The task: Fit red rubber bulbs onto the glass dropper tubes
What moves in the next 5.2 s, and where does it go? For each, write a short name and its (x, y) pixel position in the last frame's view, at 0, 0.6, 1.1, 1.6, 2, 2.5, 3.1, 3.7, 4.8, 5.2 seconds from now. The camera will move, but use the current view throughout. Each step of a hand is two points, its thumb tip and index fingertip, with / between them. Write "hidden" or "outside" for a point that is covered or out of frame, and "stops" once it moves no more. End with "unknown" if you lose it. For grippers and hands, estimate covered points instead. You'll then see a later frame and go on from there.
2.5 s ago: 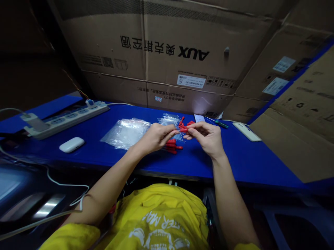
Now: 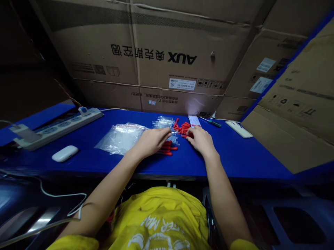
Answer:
red rubber bulb: (187, 133) (180, 129) (179, 128) (178, 129) (178, 129) (178, 129) (179, 130) (180, 130) (178, 131) (177, 130)
right hand: (188, 137)/(188, 136) (181, 132)/(179, 128) (179, 131)/(178, 128) (177, 130)/(179, 129) (178, 130)/(178, 129) (176, 131)/(178, 130) (180, 129)/(179, 128) (180, 130)/(180, 130) (176, 132)/(179, 133) (175, 133)/(176, 133)

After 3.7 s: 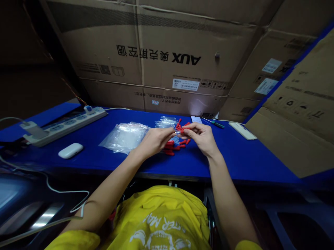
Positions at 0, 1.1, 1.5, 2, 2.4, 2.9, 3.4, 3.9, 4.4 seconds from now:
red rubber bulb: (183, 130) (180, 131) (180, 131) (180, 133) (180, 134) (175, 131) (169, 140) (171, 140) hidden
clear glass dropper tube: (176, 133) (174, 133) (174, 132) (174, 134) (174, 135) (167, 131) (162, 140) hidden hidden
left hand: (175, 135)/(172, 139) (175, 135)/(171, 141) (173, 135)/(169, 141) (174, 135)/(168, 142) (175, 137)/(168, 143) (168, 133)/(165, 137) (162, 138)/(163, 142) (168, 140)/(169, 141) (170, 142)/(171, 142)
right hand: (183, 130)/(183, 131) (179, 133)/(182, 133) (178, 133)/(179, 133) (181, 134)/(181, 132) (180, 136)/(180, 133) (179, 135)/(178, 131) (179, 149)/(178, 147) (183, 144)/(179, 142) (182, 145)/(182, 145)

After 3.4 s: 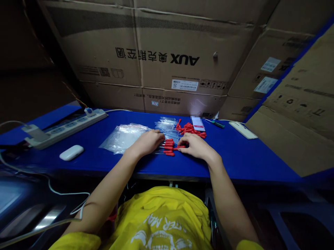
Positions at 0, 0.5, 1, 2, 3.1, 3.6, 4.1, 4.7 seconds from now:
red rubber bulb: (181, 147) (181, 147) (182, 145) (177, 132) (179, 128) (178, 128) (178, 129) (180, 134)
left hand: (162, 139)/(163, 143) (167, 140)/(169, 142) (170, 143)/(171, 142) (172, 135)/(176, 134) (171, 133)/(172, 134) (171, 134)/(171, 135) (172, 135)/(170, 138) (172, 137)/(170, 140)
right hand: (179, 149)/(178, 147) (183, 145)/(179, 143) (182, 146)/(182, 145) (178, 135)/(176, 131) (178, 132)/(178, 129) (178, 132)/(178, 129) (178, 133)/(178, 130) (178, 137)/(177, 133)

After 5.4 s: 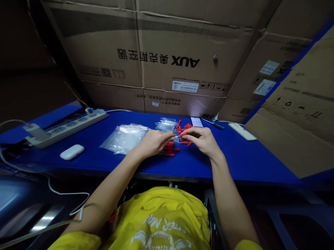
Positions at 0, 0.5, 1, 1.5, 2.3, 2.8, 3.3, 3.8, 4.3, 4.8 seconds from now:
left hand: (173, 139)/(170, 142) (174, 140)/(170, 143) (173, 138)/(170, 142) (173, 139)/(169, 143) (174, 139)/(169, 142) (175, 136)/(175, 134) (174, 135)/(177, 134) (175, 135)/(178, 135) stops

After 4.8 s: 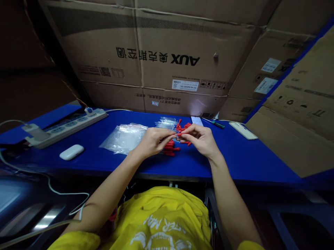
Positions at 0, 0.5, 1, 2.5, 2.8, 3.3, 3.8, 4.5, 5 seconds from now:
red rubber bulb: (180, 135) (179, 135) (180, 135) (189, 120) (189, 123) (190, 122) (188, 120) (165, 125) (168, 126)
clear glass dropper tube: (175, 135) (174, 137) (175, 137) (180, 127) (181, 130) (181, 130) (180, 127) (171, 129) (174, 130)
left hand: (175, 137)/(178, 137) (175, 138)/(179, 137) (175, 137)/(178, 138) (179, 129)/(177, 140) (181, 131)/(175, 142) (182, 130)/(178, 140) (181, 128)/(177, 138) (164, 119)/(169, 123) (169, 123)/(171, 127)
right hand: (181, 136)/(184, 135) (180, 137)/(184, 136) (180, 135)/(182, 135) (189, 120)/(182, 123) (190, 119)/(184, 125) (184, 123)/(179, 131) (193, 119)/(184, 121) (172, 132)/(170, 136) (175, 132)/(173, 138)

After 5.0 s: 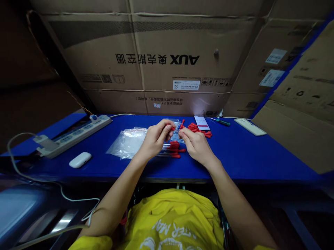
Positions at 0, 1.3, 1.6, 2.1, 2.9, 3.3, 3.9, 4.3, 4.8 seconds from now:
red rubber bulb: (172, 128) (170, 124) (165, 126) (169, 125) (166, 129) (167, 132) (169, 126) stops
clear glass dropper tube: (178, 132) (177, 131) (172, 134) (176, 133) (173, 135) (174, 138) (178, 133) (178, 131) (175, 128)
left hand: (173, 125)/(175, 129) (159, 114)/(175, 117) (160, 115)/(170, 120) (165, 120)/(170, 121) (164, 127)/(169, 128) (167, 130)/(170, 131) (166, 123)/(171, 122) (168, 122)/(169, 115) (167, 119)/(167, 118)
right hand: (180, 134)/(177, 140) (180, 130)/(179, 143) (174, 135)/(171, 140) (177, 130)/(179, 142) (173, 134)/(175, 148) (174, 140)/(166, 139) (177, 133)/(176, 144) (179, 132)/(176, 144) (177, 133)/(174, 133)

